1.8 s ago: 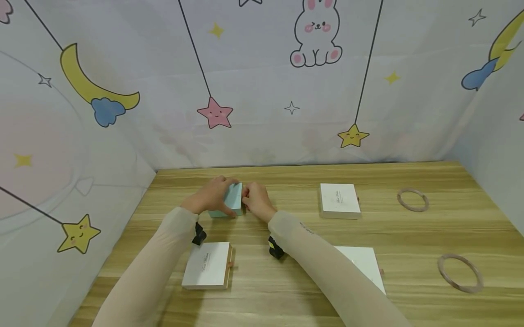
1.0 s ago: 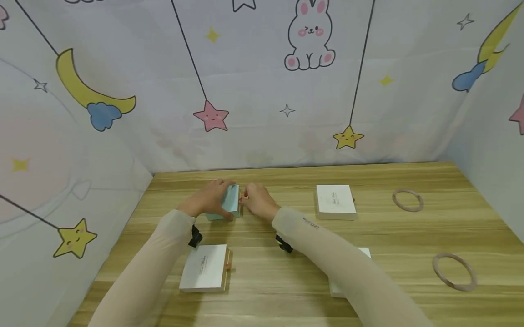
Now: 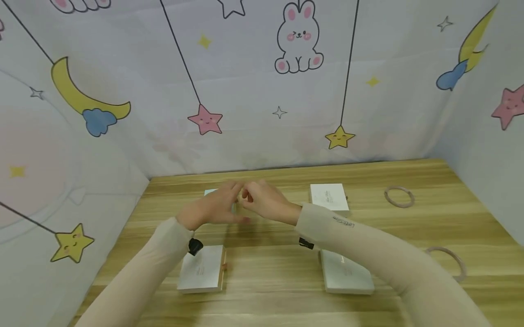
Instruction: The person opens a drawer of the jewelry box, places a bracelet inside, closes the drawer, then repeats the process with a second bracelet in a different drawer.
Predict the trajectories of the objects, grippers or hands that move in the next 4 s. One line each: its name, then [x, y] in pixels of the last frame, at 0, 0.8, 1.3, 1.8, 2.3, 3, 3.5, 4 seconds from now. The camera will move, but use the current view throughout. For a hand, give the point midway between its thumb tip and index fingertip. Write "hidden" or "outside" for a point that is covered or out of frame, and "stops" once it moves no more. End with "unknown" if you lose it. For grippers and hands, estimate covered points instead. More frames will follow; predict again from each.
left hand: [247, 203] [282, 219] [307, 235] [333, 254] [349, 261] [350, 265] stops
right hand: [240, 201] [290, 211] [323, 217] [357, 229] [368, 250] [362, 259] [361, 262] [362, 263]

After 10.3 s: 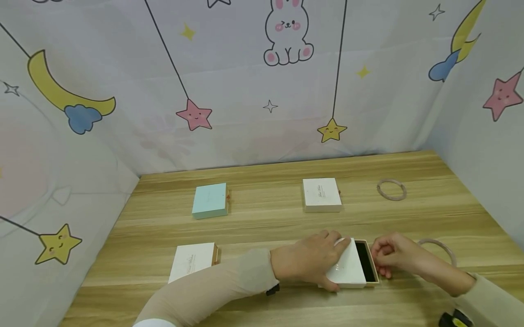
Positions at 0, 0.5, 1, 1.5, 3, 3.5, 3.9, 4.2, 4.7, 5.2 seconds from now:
black-lined drawer of white jewelry box: [366, 262] [368, 262] [369, 262] [370, 262] [375, 262] stops
right hand: [368, 260] [370, 260] [374, 260] [377, 260] [384, 260] [385, 260] stops

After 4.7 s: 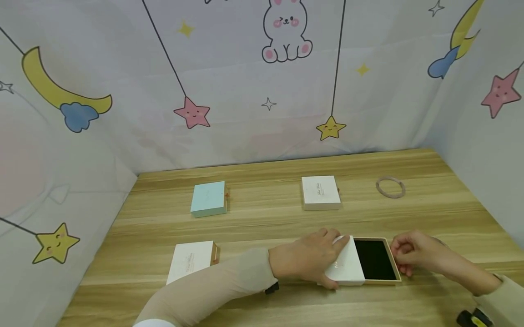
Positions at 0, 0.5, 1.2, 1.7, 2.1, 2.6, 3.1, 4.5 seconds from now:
right hand: [386, 257] [387, 256] [401, 237] [413, 241] [417, 245] [418, 250] [418, 249] [419, 246]

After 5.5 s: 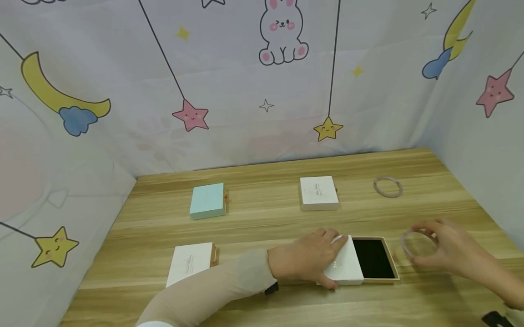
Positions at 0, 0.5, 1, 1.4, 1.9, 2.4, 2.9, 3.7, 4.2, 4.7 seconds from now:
pale mauve bangle bracelet: [421, 245] [405, 245] [394, 248] [385, 250] [377, 252] [373, 254] [371, 256] stops
right hand: [403, 245] [390, 245] [379, 247] [370, 248] [362, 251] [358, 253] [354, 255] [355, 257] [356, 256] [368, 241]

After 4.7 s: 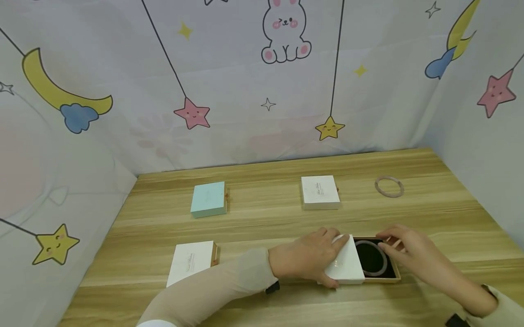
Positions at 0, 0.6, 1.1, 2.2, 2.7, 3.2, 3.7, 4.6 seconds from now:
right hand: [369, 241] [384, 244] [384, 251] [380, 256] [379, 256] [377, 255] [375, 255] [369, 254]

